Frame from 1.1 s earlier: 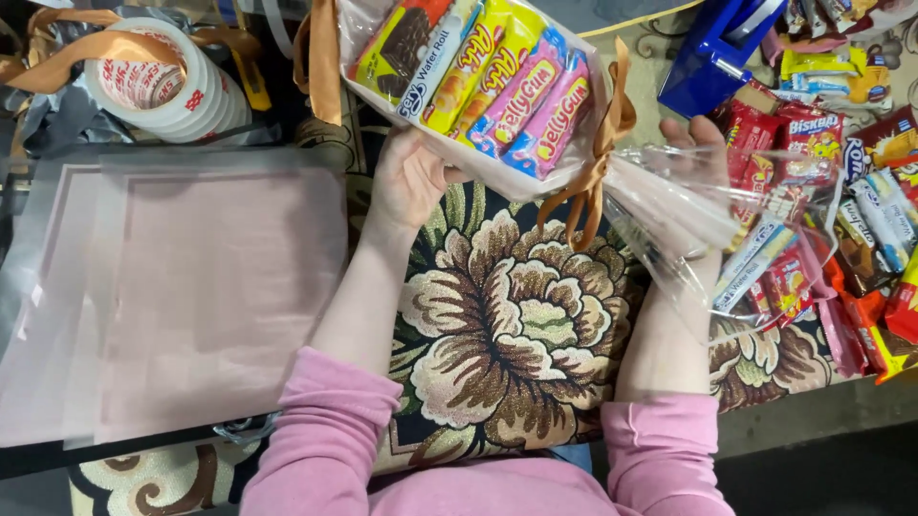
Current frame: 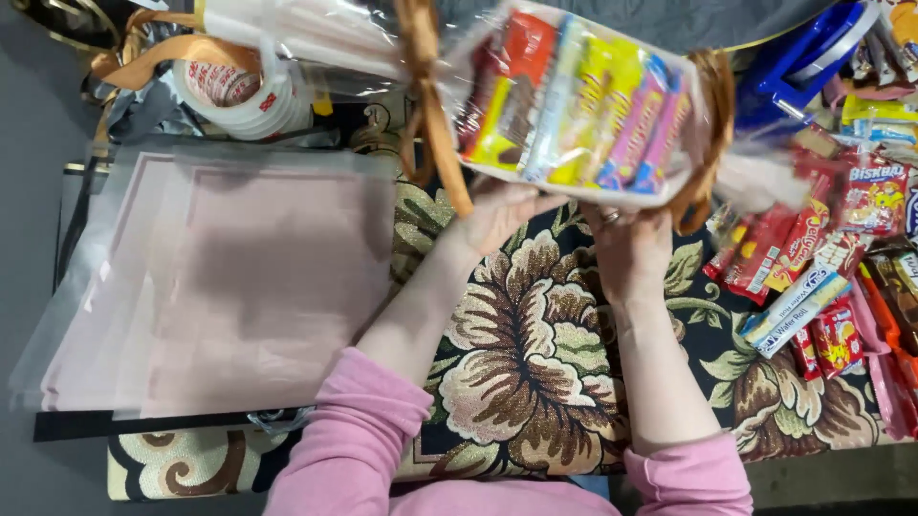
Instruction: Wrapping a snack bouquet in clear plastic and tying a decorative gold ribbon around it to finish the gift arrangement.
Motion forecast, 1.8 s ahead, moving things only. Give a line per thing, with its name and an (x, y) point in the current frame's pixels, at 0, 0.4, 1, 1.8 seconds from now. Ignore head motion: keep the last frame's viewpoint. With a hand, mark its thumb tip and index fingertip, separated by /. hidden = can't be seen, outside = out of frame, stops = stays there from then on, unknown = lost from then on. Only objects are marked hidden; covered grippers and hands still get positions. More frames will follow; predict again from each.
wrapped snack bouquet with gold ribbons: (581, 107) (676, 224) (670, 155) (573, 109)
left hand: (523, 179)/(531, 121) (537, 178)/(581, 161) (565, 193)/(590, 161) (455, 112)/(504, 91)
right hand: (641, 214)/(647, 158) (790, 204)/(743, 161) (691, 204)/(712, 149) (468, 313)/(467, 266)

